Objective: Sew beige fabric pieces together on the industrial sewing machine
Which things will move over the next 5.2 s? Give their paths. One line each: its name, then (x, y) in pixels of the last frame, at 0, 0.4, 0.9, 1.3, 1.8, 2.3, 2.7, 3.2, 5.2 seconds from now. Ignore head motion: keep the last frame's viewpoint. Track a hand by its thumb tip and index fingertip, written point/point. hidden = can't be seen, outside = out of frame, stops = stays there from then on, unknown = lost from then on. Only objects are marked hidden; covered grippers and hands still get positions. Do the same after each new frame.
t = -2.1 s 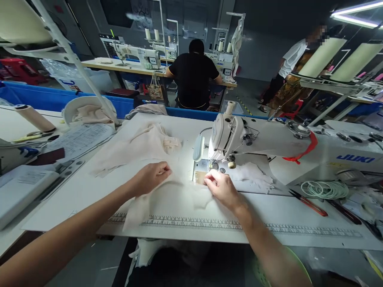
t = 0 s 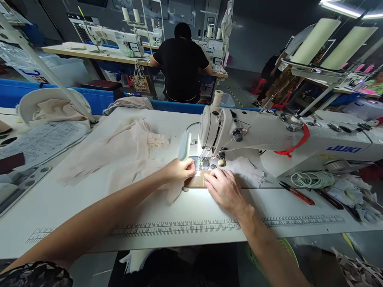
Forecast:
sheer beige fabric panel: (172, 190) (173, 190) (165, 185) (163, 183) (164, 180) (165, 177) (164, 178) (161, 177) (158, 252)
small pale fabric piece: (202, 175) (202, 175) (200, 177) (201, 170) (202, 170) (202, 166) (202, 167) (202, 166) (174, 252)
left hand: (196, 173)/(191, 173) (197, 172)/(192, 173) (192, 186)/(199, 180) (196, 181)/(196, 177) (199, 179)/(196, 177) (198, 180)/(194, 177) (198, 176)/(196, 173) (196, 171)/(196, 171) unknown
right hand: (206, 181)/(204, 179) (204, 182)/(199, 176) (202, 182)/(200, 179) (212, 173)/(206, 167) (213, 175)/(207, 168) (218, 160)/(220, 169) (216, 161)/(217, 171) (214, 165)/(215, 174) (184, 248)/(182, 246)

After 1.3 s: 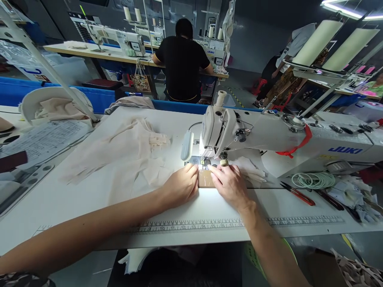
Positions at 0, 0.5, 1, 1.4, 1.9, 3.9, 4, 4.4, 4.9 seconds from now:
sheer beige fabric panel: (165, 182) (165, 179) (166, 176) (165, 177) (162, 176) (159, 251) (159, 251) hidden hidden
small pale fabric piece: (202, 169) (203, 169) (204, 166) (204, 166) (203, 166) (174, 251) (172, 252) hidden hidden
left hand: (198, 180)/(197, 177) (200, 178)/(197, 176) (199, 179)/(195, 177) (199, 175)/(198, 173) (197, 171)/(197, 170) unknown
right hand: (213, 173)/(207, 166) (214, 174)/(208, 168) (220, 159)/(221, 169) (218, 161)/(218, 170) (215, 164)/(216, 173) (184, 247)/(182, 245) (185, 254)/(182, 253) (259, 175)/(256, 176) (248, 167)/(247, 167)

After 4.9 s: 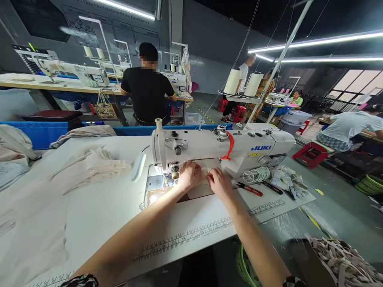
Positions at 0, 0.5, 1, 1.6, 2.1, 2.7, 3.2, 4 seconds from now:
sheer beige fabric panel: (37, 235) (37, 235) (37, 235) (37, 235) (17, 250) (28, 260) (87, 228) (107, 223)
small pale fabric piece: (205, 172) (205, 173) (193, 181) (198, 179) (193, 183) (164, 196) (158, 197) (163, 192)
left hand: (197, 167)/(198, 169) (203, 174)/(198, 177) (179, 186)/(179, 190) (106, 205)/(109, 197) (61, 235)/(79, 214) (66, 257)/(57, 263) (130, 200)/(126, 205) (156, 193)/(152, 194)
right hand: (209, 175)/(208, 176) (208, 179)/(209, 181) (208, 179)/(207, 177) (208, 177)/(207, 175) (201, 181)/(199, 179) (163, 199)/(158, 196) (157, 203)/(157, 195) (163, 200)/(162, 196)

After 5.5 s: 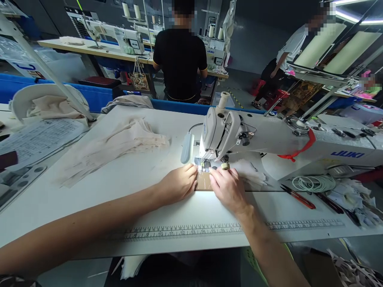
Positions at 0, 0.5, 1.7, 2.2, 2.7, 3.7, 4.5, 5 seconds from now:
sheer beige fabric panel: (165, 195) (166, 196) (172, 190) (181, 182) (168, 189) (142, 204) (146, 199) (146, 199)
sheer beige fabric panel: hidden hidden hidden hidden hidden hidden (116, 153) (111, 170)
small pale fabric piece: (202, 171) (205, 171) (207, 169) (187, 179) (190, 176) (185, 197) (194, 185) (196, 182)
left hand: (197, 181)/(195, 176) (199, 181)/(200, 179) (196, 172)/(200, 169) unknown
right hand: (212, 174)/(209, 169) (213, 175)/(210, 173) (215, 167)/(215, 175) (184, 183)/(187, 174) (200, 187)/(193, 180) (196, 188)/(191, 193) (207, 177)/(203, 180) (208, 186)/(202, 183)

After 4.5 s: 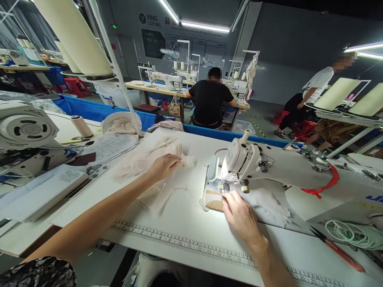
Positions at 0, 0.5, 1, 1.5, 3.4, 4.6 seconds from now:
sheer beige fabric panel: (174, 206) (174, 206) (184, 218) (184, 219) (188, 217) (187, 214)
sheer beige fabric panel: (157, 163) (158, 176) (176, 190) (174, 190) (170, 194) (169, 192)
small pale fabric piece: (212, 203) (216, 201) (221, 199) (223, 198) (225, 193) (223, 191)
left hand: (179, 162)/(181, 165) (182, 177)/(181, 182) (219, 194)/(214, 196) (217, 193)/(213, 194) unknown
right hand: (226, 199)/(221, 201) (227, 207)/(221, 203) (222, 206)/(220, 204) (228, 205)/(224, 203) (237, 200)/(229, 194) (237, 185)/(239, 198)

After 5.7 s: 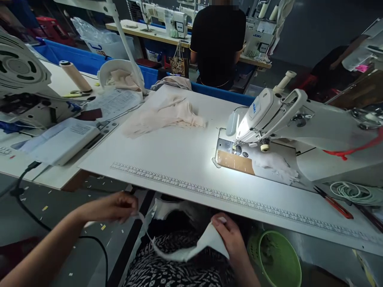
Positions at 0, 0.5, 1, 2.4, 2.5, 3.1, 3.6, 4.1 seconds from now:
sheer beige fabric panel: (200, 243) (187, 213) hidden hidden hidden hidden hidden hidden
sheer beige fabric panel: (180, 254) (169, 210) hidden hidden hidden hidden hidden hidden
small pale fabric piece: hidden hidden hidden (272, 162) (272, 162) (283, 158) (275, 164) (265, 161)
right hand: (214, 220)/(211, 223) (206, 212)/(205, 210) (289, 161)/(284, 161) (278, 167)/(281, 161) (277, 165)/(278, 162) (292, 161)/(287, 163) (274, 174)/(278, 165) (282, 169)/(275, 169)

